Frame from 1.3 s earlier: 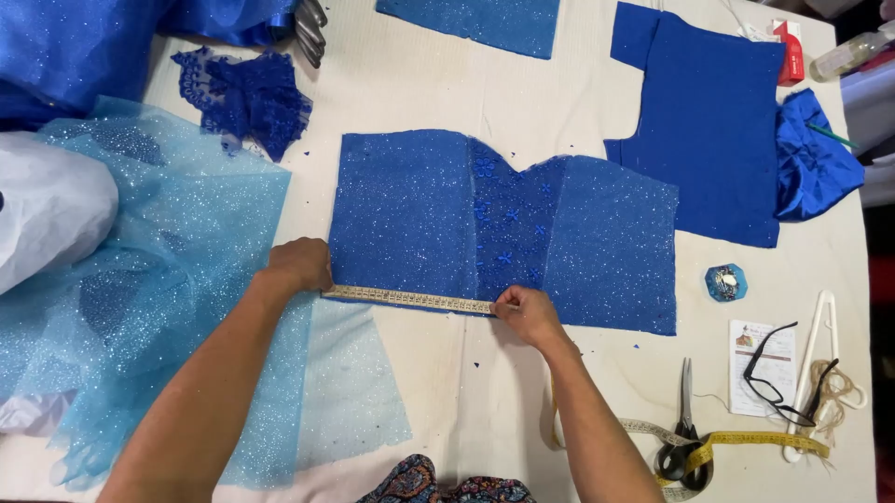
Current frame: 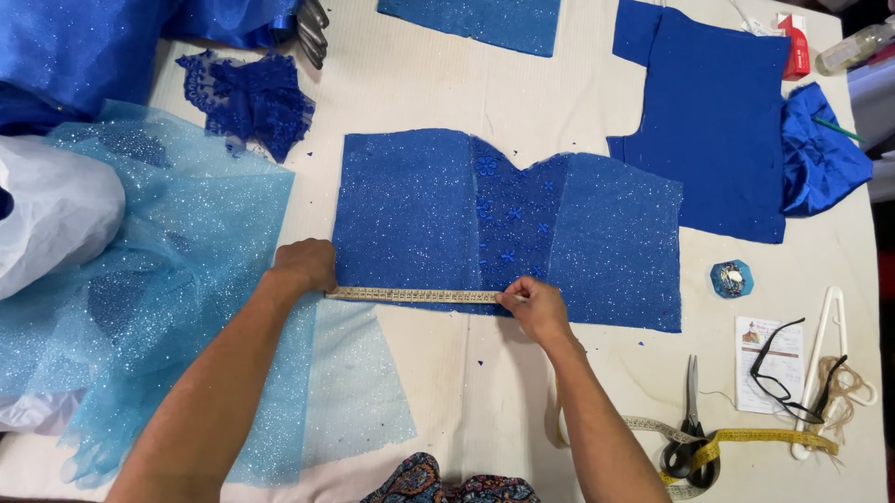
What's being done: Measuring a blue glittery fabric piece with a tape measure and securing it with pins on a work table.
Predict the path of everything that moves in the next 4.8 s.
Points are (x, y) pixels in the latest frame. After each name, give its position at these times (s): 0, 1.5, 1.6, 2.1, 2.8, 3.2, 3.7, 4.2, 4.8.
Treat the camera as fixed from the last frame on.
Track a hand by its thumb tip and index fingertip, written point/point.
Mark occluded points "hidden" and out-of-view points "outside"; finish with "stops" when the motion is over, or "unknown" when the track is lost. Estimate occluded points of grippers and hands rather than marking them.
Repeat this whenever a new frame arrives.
yellow and white tape measure: (473, 298) (463, 306) (464, 305) (485, 309) (685, 327) (690, 325) (688, 326) (682, 325) (672, 326)
left hand: (329, 288)/(327, 274) (328, 287)/(328, 275) (329, 287)/(328, 276) (338, 294)/(333, 291) (562, 299)/(556, 291) (570, 308)/(558, 293) (572, 311)/(558, 292) (568, 311)/(557, 294) (495, 299)/(494, 289)
right hand: (500, 301)/(505, 300) (488, 314)/(506, 317) (489, 313)/(507, 315) (504, 316)/(522, 318) (712, 337)/(728, 344) (710, 327)/(723, 333) (713, 333)/(723, 337) (707, 332)/(718, 337) (674, 306)/(678, 298)

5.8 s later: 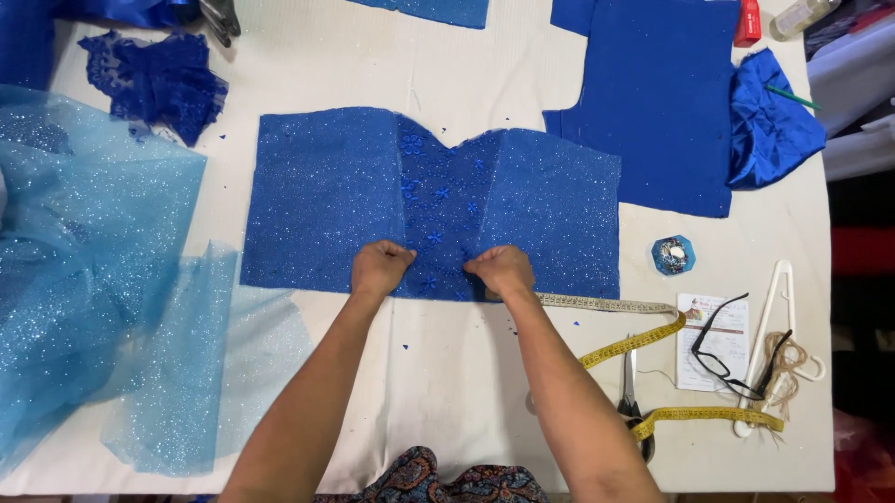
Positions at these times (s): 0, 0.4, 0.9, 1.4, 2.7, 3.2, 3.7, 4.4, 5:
left hand: (411, 258)/(408, 260) (409, 262)/(407, 266) (413, 267)/(412, 269) (413, 268)/(412, 271) (448, 271)/(441, 249) (482, 261)/(469, 209) (484, 260)/(473, 210) (485, 265)/(475, 215) (486, 274)/(479, 219)
right hand: (466, 268)/(472, 272) (469, 268)/(479, 262) (469, 271)/(481, 263) (471, 271)/(483, 263) (478, 245)/(493, 243) (493, 147)/(507, 158) (494, 144)/(501, 150) (500, 149)/(510, 146) (501, 146)/(509, 147)

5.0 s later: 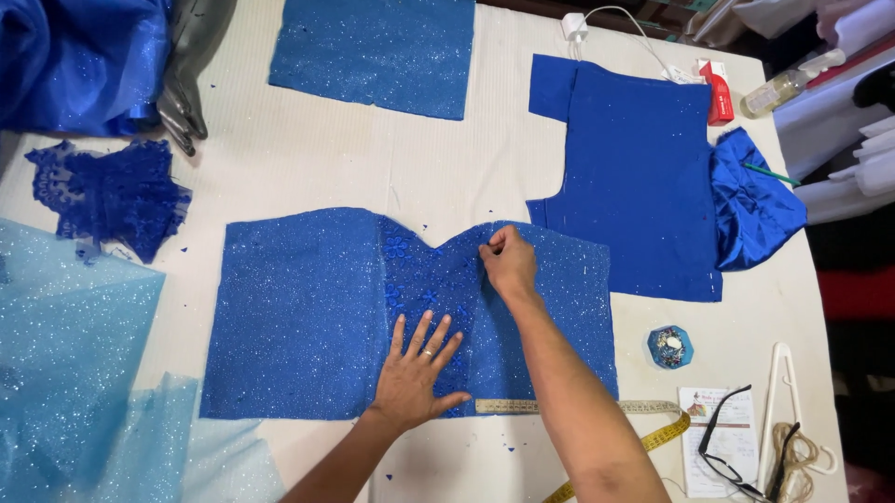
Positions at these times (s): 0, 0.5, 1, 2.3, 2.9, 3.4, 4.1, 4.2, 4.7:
yellow and white tape measure: (663, 435) (663, 435) (663, 435) (634, 459) stops
left hand: (472, 397)/(463, 333) (437, 306)/(422, 265) (435, 314)/(407, 254) (458, 422)/(467, 369) (465, 458)/(463, 424) (476, 472)/(476, 435) (470, 467)/(460, 432) (471, 469)/(460, 434) (474, 479)/(468, 441)
right hand: (483, 246)/(491, 248) (442, 281)/(438, 263) (424, 296)/(435, 267) (503, 426)/(501, 417) (495, 416)/(496, 411) (487, 414)/(489, 412) (486, 406)/(480, 398) (483, 411)/(476, 405) (478, 413)/(477, 409)

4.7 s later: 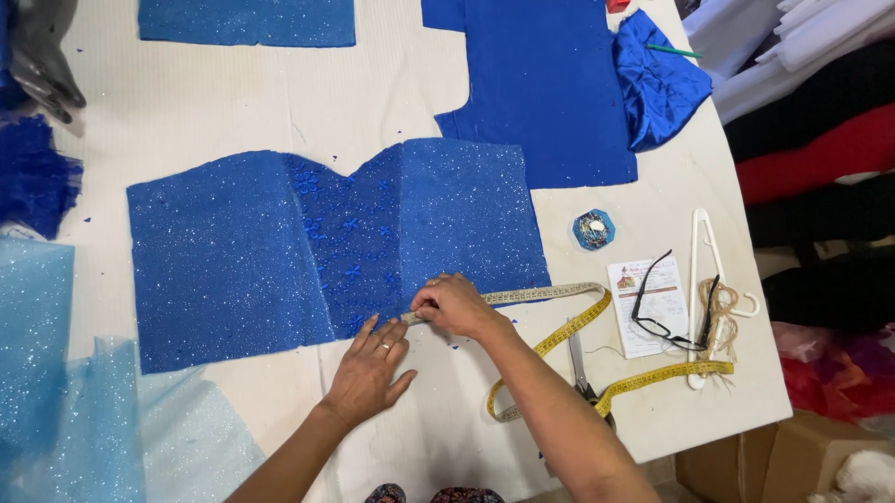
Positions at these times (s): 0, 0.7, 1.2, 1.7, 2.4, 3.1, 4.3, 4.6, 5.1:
yellow and white tape measure: (569, 328) (562, 337) (565, 336) (563, 337) (538, 353) (371, 417) (363, 430) (369, 428) (362, 444)
left hand: (417, 371)/(407, 340) (424, 373)/(405, 342) (424, 375)/(405, 344) (424, 375)/(405, 343) (430, 372)/(413, 341) (226, 380)/(231, 385) (192, 406)/(176, 393) (185, 408)/(179, 407) (162, 371)/(161, 366)
right hand: (415, 316)/(414, 314) (526, 293)/(531, 290) (557, 285)/(559, 291) (558, 291)/(560, 293) (572, 317)/(573, 312) (344, 346)/(349, 343) (334, 340)/(339, 340) stops

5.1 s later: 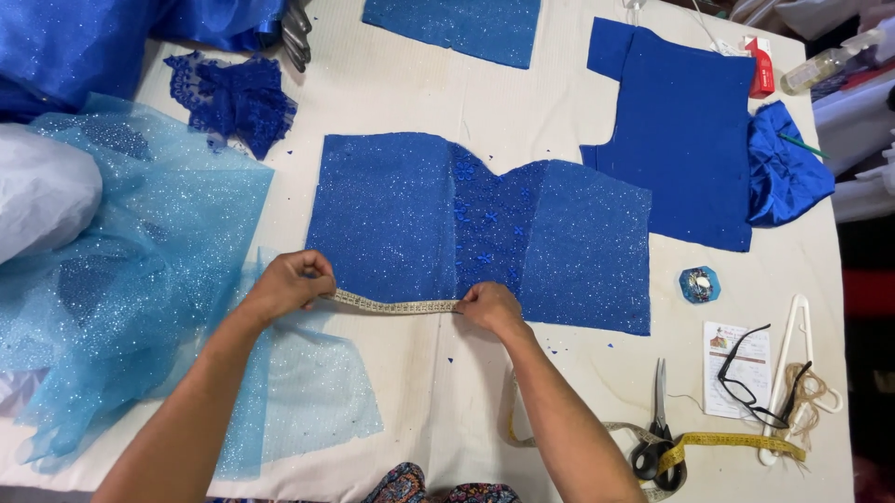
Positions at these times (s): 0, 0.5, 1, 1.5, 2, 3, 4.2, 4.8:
yellow and white tape measure: (508, 391) (434, 301) (430, 301) (432, 301) (447, 297) (441, 302) (486, 360) (623, 376)
left hand: (334, 286)/(332, 281) (313, 279)/(314, 255) (291, 280)/(300, 270) (289, 276)/(299, 268) (295, 273)/(304, 264) (295, 277)/(306, 272) (343, 286)/(350, 283) (526, 299)/(526, 293)
right hand: (456, 308)/(461, 312) (456, 306)/(461, 309) (456, 307)/(461, 309) (456, 306)/(460, 309) (470, 304)/(473, 306) (465, 307)/(471, 310) (519, 376)/(515, 375) (675, 328)/(674, 328)

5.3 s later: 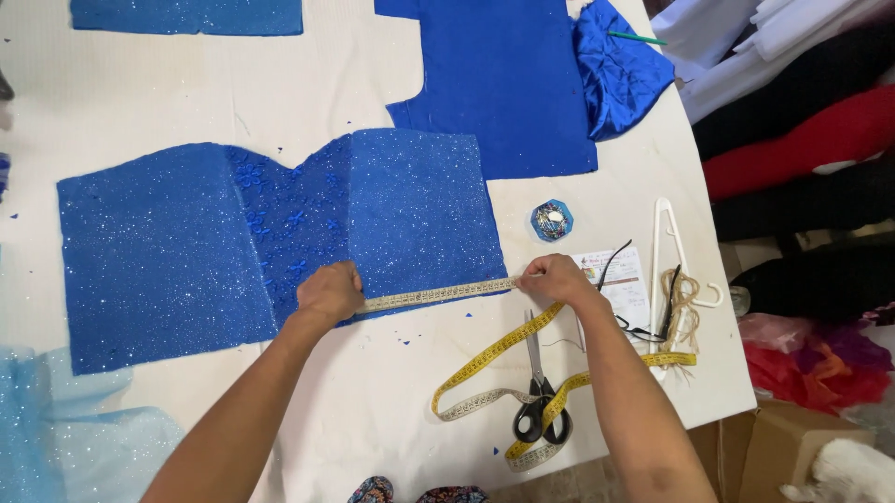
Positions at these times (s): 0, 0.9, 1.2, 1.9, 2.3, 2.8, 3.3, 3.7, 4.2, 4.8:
yellow and white tape measure: (496, 348) (506, 344) (533, 328) stops
left hand: (353, 302)/(358, 297) (332, 296)/(334, 287) (249, 308)/(245, 300) (261, 317)/(269, 302) (261, 318)/(269, 302) (262, 317)/(270, 294) (260, 318)/(272, 296) (264, 317)/(269, 299) (304, 293)/(284, 263) (302, 297)/(255, 242)
right hand: (518, 285)/(521, 285) (519, 287)/(523, 275) (413, 288)/(416, 284) (331, 303)/(342, 298) (343, 302)/(355, 292) (348, 300)/(357, 293) (346, 300)/(354, 294) (340, 303)/(348, 298) (343, 187)/(352, 190) (325, 167)/(334, 174)

